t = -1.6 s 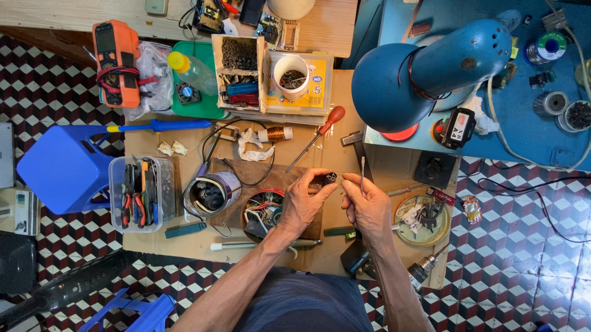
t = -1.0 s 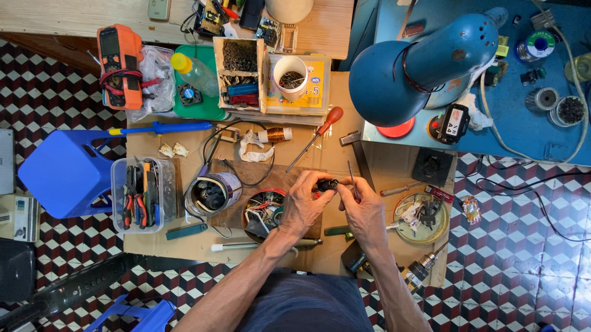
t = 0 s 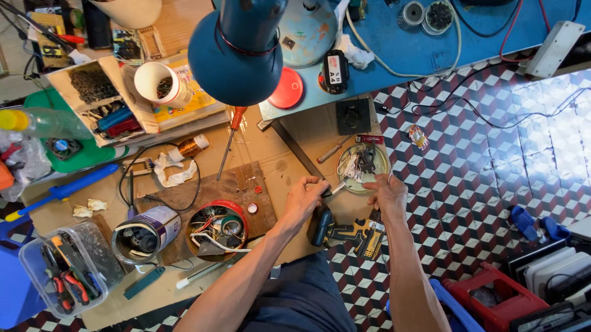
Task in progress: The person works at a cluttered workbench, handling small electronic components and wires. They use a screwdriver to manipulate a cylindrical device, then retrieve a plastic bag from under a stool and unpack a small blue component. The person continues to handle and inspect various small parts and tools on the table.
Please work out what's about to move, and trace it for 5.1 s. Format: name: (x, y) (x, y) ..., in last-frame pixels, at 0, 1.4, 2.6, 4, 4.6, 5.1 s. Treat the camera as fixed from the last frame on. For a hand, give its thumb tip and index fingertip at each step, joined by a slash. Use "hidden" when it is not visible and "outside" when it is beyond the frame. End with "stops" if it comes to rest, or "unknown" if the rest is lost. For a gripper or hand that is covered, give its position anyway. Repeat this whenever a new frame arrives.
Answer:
thin black-handled screwdriver: (389, 181) (364, 180) hidden (263, 206) (269, 224) (287, 230)
tiny metal contact piece: hidden hidden hidden (238, 209) (243, 229) (256, 231)
left hand: (325, 183)/(319, 181) (302, 231)/(298, 218) (231, 202)/(228, 189) (224, 217)/(229, 203) (226, 241)/(233, 222) (242, 245)/(253, 228)
right hand: (379, 177)/(374, 178) (353, 177)/(353, 181) (287, 197)/(288, 194) (246, 211)/(244, 205) (248, 232)/(250, 224) (267, 229)/(263, 226)

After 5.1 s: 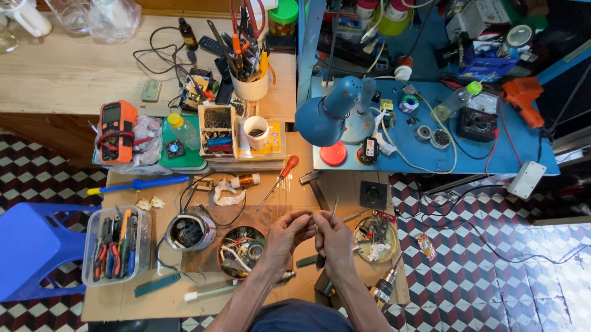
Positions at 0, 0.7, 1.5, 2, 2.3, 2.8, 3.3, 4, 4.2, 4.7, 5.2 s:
thin black-handled screwdriver: (331, 221) (342, 221) (332, 226) (328, 227) (329, 221) (326, 215) (326, 214) (307, 212) (301, 215) stops
tiny metal contact piece: (312, 215) (324, 213) (320, 213) (316, 211) (315, 210) (308, 205) (309, 205) (289, 202) stops
left hand: (304, 217)/(310, 213) (316, 215)/(320, 216) (315, 217)/(315, 212) (314, 215)/(315, 208) (311, 212)/(312, 210) (299, 208)/(307, 209) (301, 208)/(306, 210) (282, 205)/(284, 205) (277, 204)/(279, 204) (274, 204)/(279, 204) (280, 206)/(282, 205)
right hand: (319, 215)/(315, 216) (328, 215)/(326, 216) (325, 211)/(322, 216) (324, 211)/(321, 216) (322, 208)/(319, 213) (316, 207)/(313, 206) (316, 206)/(314, 205) (307, 215)/(305, 210) (300, 217)/(299, 212) (299, 217)/(299, 210) (300, 214)/(303, 220)

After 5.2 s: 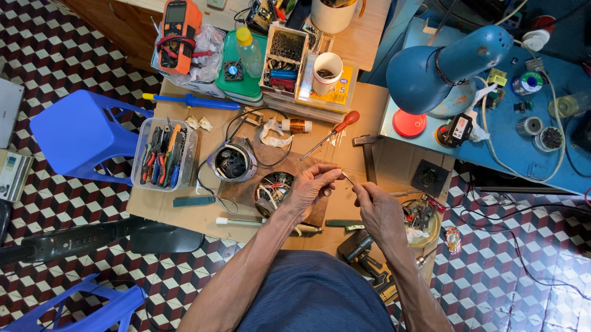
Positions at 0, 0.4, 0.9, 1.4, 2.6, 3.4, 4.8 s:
thin black-handled screwdriver: (356, 187) (356, 186) (358, 178) (368, 168) (383, 209) hidden hidden
tiny metal contact piece: (342, 172) (341, 172) (343, 169) (354, 163) (366, 199) hidden hidden
left hand: (335, 172)/(336, 170) (334, 172)/(337, 171) (336, 168)/(338, 166) (348, 161)/(351, 160) (359, 197)/(361, 204) (312, 178)/(315, 185) (282, 176)/(284, 174)
right hand: (357, 188)/(357, 193) (356, 188)/(360, 189) (354, 179)/(360, 181) (365, 169)/(368, 170) (375, 197)/(371, 199) (431, 223)/(429, 223) (333, 185)/(337, 179)

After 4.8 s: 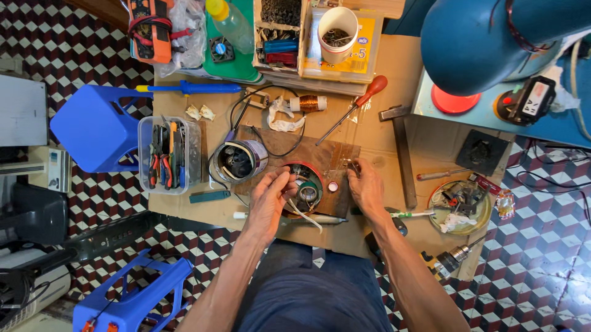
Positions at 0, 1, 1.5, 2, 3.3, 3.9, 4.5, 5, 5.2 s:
thin black-handled screwdriver: hidden (469, 163) (456, 154) (451, 153) (442, 157) (446, 159) (448, 166) (448, 170) (446, 172)
tiny metal contact piece: hidden (443, 124) (427, 121) (420, 120) (416, 121) (415, 126) (410, 133) stops
left hand: (282, 176)/(286, 172) (433, 133)/(437, 122) (416, 124)/(426, 120) (406, 121)/(410, 123) (401, 126)/(412, 121) (391, 128)/(407, 125) (399, 133)/(402, 126) stops
right hand: (350, 169)/(355, 160) (455, 126)/(451, 123) (439, 125)/(430, 120) (433, 124)/(428, 117) (432, 124)/(421, 129) (435, 125)/(426, 121) (429, 136)/(424, 143) (431, 142)/(427, 141) (430, 144)/(427, 145)

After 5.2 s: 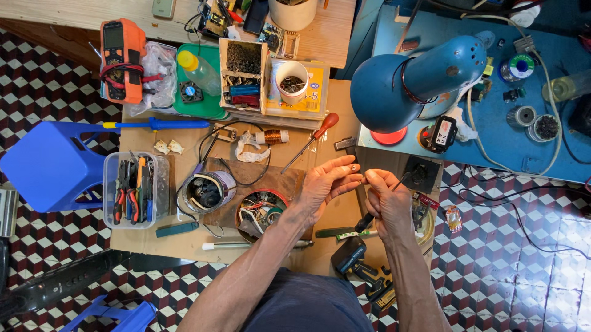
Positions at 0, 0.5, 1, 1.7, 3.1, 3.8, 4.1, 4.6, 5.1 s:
thin black-handled screwdriver: (386, 197) (333, 222) (285, 244) (135, 187) (303, 255) (296, 243) (325, 240) (309, 240) (292, 240)
white wire sleeve: (257, 224) (257, 224) (257, 224) (257, 224) (257, 224) (257, 224) (257, 224) (241, 245) (257, 242)
left hand: (347, 168)/(352, 160) (334, 194)/(338, 186) (235, 239)/(241, 225) (141, 179)/(141, 164) (159, 205)/(169, 202) (254, 237)/(257, 229) (256, 234)/(255, 229) (261, 239)/(260, 234) (238, 245)/(240, 231)
right hand: (372, 175)/(370, 176) (356, 204)/(355, 200) (263, 236)/(267, 241) (120, 187)/(125, 181) (293, 256)/(295, 258) (288, 246)/(289, 253) (314, 244)/(311, 246) (269, 248)/(278, 244) (284, 245)/(288, 248)

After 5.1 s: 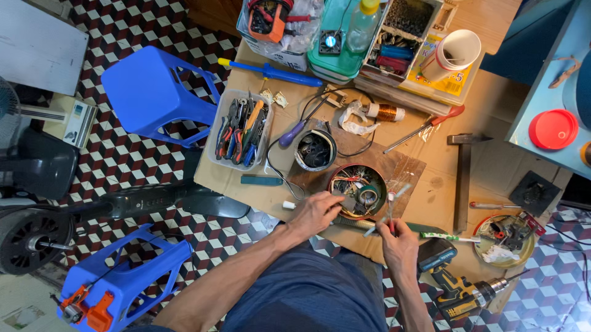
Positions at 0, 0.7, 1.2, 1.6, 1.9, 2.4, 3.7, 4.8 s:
thin black-handled screwdriver: (391, 219) (446, 214) (451, 196) (458, 188) hidden hidden hidden hidden
purple-and-white tin can of parts: (316, 150) (330, 133) (433, 157) (449, 160) (447, 158) (450, 162) (450, 151) (444, 146)
white wire sleeve: (388, 208) (412, 201) (444, 185) hidden hidden hidden (441, 190) (441, 190)
small dark round wheel part: hidden hidden hidden hidden hidden hidden (447, 151) (462, 176)
left hand: (338, 210)/(340, 196) (342, 157)/(322, 105) (434, 184)/(427, 131) (443, 184)/(446, 134) (441, 180)/(454, 135) (441, 181)/(459, 138) (440, 175)/(453, 128) (446, 170)/(437, 122)
right hand: (381, 222)/(382, 227) (430, 211)/(433, 208) (446, 199)/(448, 199) (465, 184)/(468, 176) (442, 168)/(452, 145) (450, 177)/(449, 156) (466, 183)/(469, 179) (470, 178)/(465, 170)

